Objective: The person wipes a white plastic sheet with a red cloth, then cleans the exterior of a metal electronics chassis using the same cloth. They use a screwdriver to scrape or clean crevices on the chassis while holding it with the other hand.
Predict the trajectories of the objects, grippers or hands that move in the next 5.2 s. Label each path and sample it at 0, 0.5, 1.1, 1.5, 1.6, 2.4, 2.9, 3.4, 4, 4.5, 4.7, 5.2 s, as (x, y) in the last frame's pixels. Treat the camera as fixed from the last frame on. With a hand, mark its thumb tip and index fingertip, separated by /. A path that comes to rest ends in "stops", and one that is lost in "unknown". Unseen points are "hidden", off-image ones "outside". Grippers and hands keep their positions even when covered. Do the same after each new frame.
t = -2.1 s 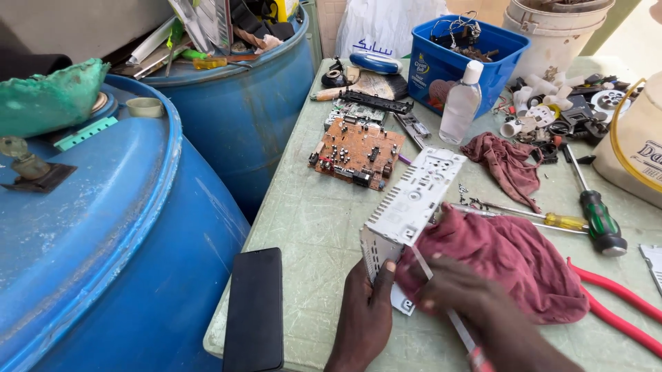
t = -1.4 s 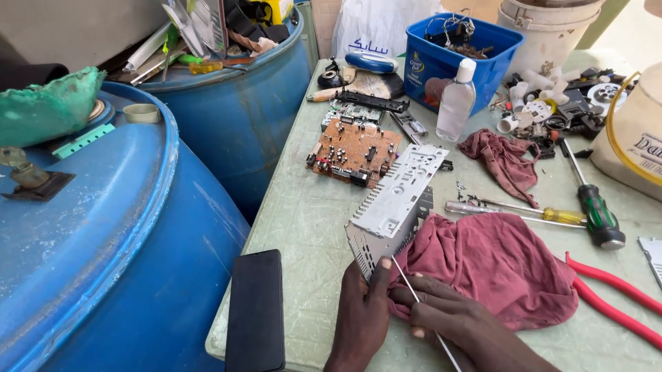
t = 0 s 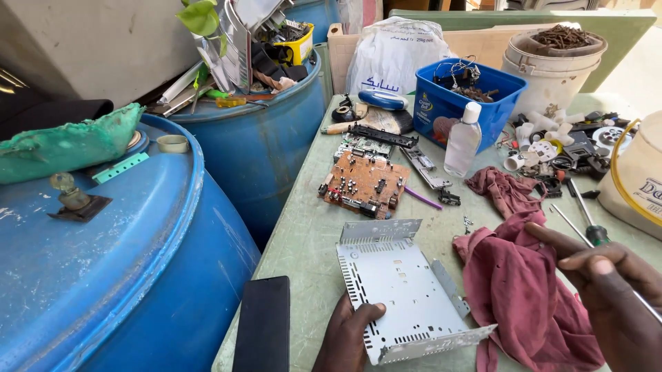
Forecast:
perforated metal electronics chassis: (403, 291) (380, 302) (367, 256) (376, 239) (381, 237) (382, 238) (381, 225) (379, 228) (395, 241) (406, 244) stops
large red cloth with straps: (517, 289) (501, 293) (509, 313) (540, 325) (543, 337) (490, 321) (495, 317) (484, 323) (470, 327) (483, 315) (483, 315) (489, 316)
red-handled screwdriver: (621, 279) (575, 295) (585, 316) (650, 344) (647, 333) (545, 360) (426, 356) (418, 371) (492, 307) (521, 326) (475, 314) (481, 332)
left hand: (378, 302)/(380, 282) (290, 290)/(359, 297) (350, 275)/(292, 236) (351, 234)/(343, 214) (351, 230)/(345, 211) (357, 224)/(367, 203) (356, 231)/(367, 211) (356, 234)/(369, 217) (371, 229)/(382, 192) (385, 233)/(402, 200) stops
right hand: (592, 265)/(561, 270) (525, 252)/(502, 259) (525, 277)/(516, 276) (604, 334)/(576, 348) (635, 347)/(596, 363) (497, 313)/(499, 322) (399, 325)/(386, 316) (392, 333)/(383, 332) (450, 265)/(430, 261) (466, 296)/(468, 303) (437, 292)/(436, 299) (434, 317)/(427, 323)

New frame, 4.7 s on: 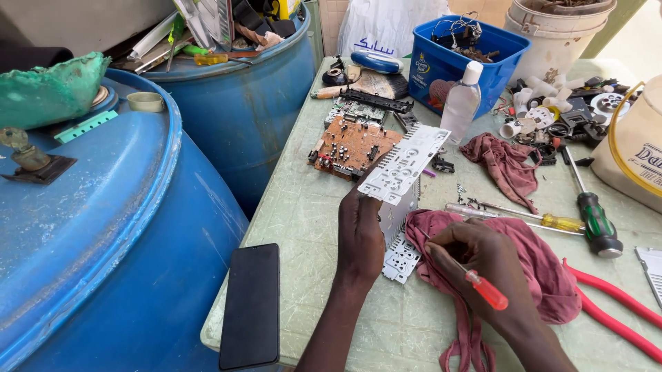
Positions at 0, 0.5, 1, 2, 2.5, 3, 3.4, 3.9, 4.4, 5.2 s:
large red cloth with straps: (496, 263) (488, 263) (490, 258) (473, 263) (484, 256) (480, 257) (481, 258) (475, 257) (493, 271) (495, 244)
red-handled screwdriver: (465, 271) (471, 287) (467, 284) (472, 314) (464, 279) (464, 270) (463, 280) (497, 272) (453, 292) (506, 245)
right hand: (429, 251)/(427, 258) (425, 274)/(418, 280) (419, 274)/(417, 283) (430, 295)/(411, 295) (422, 268)/(410, 278) (425, 262)/(413, 271) (422, 266)/(413, 281) (460, 258)/(445, 263) (428, 306)/(410, 251) (471, 232)/(466, 204)

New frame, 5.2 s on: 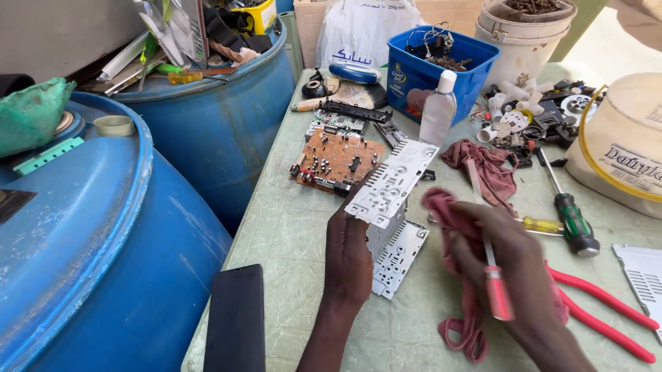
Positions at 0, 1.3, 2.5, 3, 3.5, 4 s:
perforated metal electronics chassis: (389, 217) (377, 211) (397, 272) (415, 278) (375, 260) (362, 240)
large red cloth with straps: (474, 258) (487, 280) (474, 274) (495, 282) (502, 277) (480, 255)
red-handled screwdriver: (488, 253) (439, 326) (453, 235) (449, 218) (525, 245) (502, 235)
left hand: (364, 208)/(378, 172) (343, 208)/(353, 189) (355, 267)/(360, 248) (368, 269)/(372, 268) (315, 240)/(326, 232) (295, 225)/(312, 217)
right hand: (453, 242)/(447, 214) (423, 293)/(400, 291) (440, 216)/(436, 212) (450, 201)/(462, 219) (501, 208)/(500, 210) (456, 211)/(443, 222)

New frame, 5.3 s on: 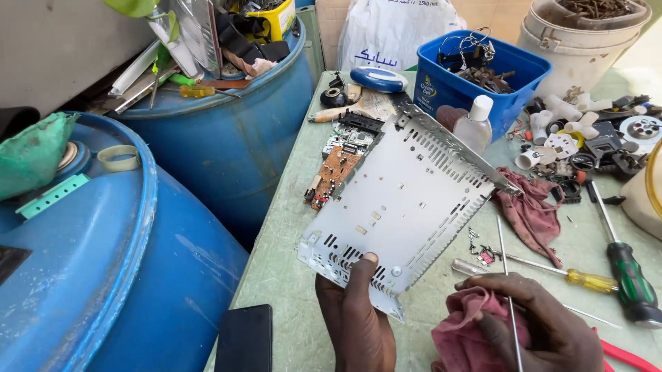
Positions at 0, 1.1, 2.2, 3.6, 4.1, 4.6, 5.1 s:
perforated metal electronics chassis: (401, 205) (391, 222) (403, 239) (425, 241) (430, 246) stops
large red cloth with straps: (476, 333) (466, 347) (494, 339) (500, 349) (483, 363) (487, 365) (481, 361)
red-handled screwdriver: (510, 305) (570, 344) (484, 369) outside (504, 309) (499, 306) (505, 300)
left hand: (372, 256)/(342, 223) (360, 259)/(344, 229) (388, 269)/(370, 239) (394, 283)/(381, 250) (394, 285)/(386, 253) (396, 287)/(392, 259) (392, 288)/(387, 262)
right hand: (479, 305)/(475, 283) (528, 310)/(501, 307) (459, 353)/(444, 352) (462, 356)/(451, 364) (473, 299)/(448, 319) (470, 296)/(445, 322) (477, 291)/(451, 311)

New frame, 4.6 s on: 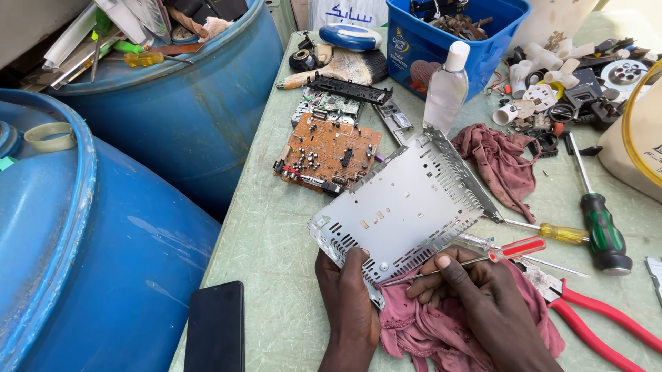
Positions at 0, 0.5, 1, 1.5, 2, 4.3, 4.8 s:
perforated metal electronics chassis: (403, 212) (399, 211) (417, 222) (411, 221) (388, 214) hidden (397, 222)
large red cloth with straps: (455, 320) (450, 317) (463, 303) (468, 306) (449, 296) (378, 266) hidden
red-handled screwdriver: (468, 262) (473, 256) (478, 308) (468, 359) (463, 307) (389, 266) hidden
left hand: (364, 252)/(361, 224) (361, 253)/(356, 227) (362, 254)/(360, 231) (355, 254)/(344, 230) (348, 252)/(336, 224) unknown
right hand: (438, 254)/(415, 282) (446, 249)/(421, 271) (432, 300)/(409, 306) (434, 354)/(409, 342) (473, 310)/(445, 302) (368, 287)/(362, 279) unknown

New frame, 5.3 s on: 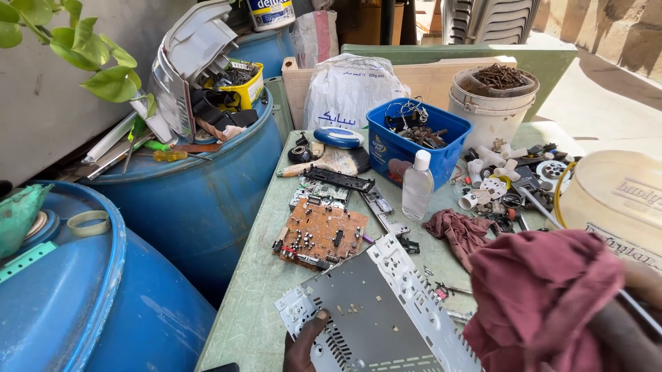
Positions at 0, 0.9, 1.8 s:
perforated metal electronics chassis: (374, 315) (378, 342) (369, 299)
large red cloth with straps: hidden (453, 322) (450, 351)
red-handled screwdriver: hidden (485, 329) (498, 355)
left hand: (331, 327)/(331, 311) (335, 333)/(329, 335) (318, 313)/(334, 314)

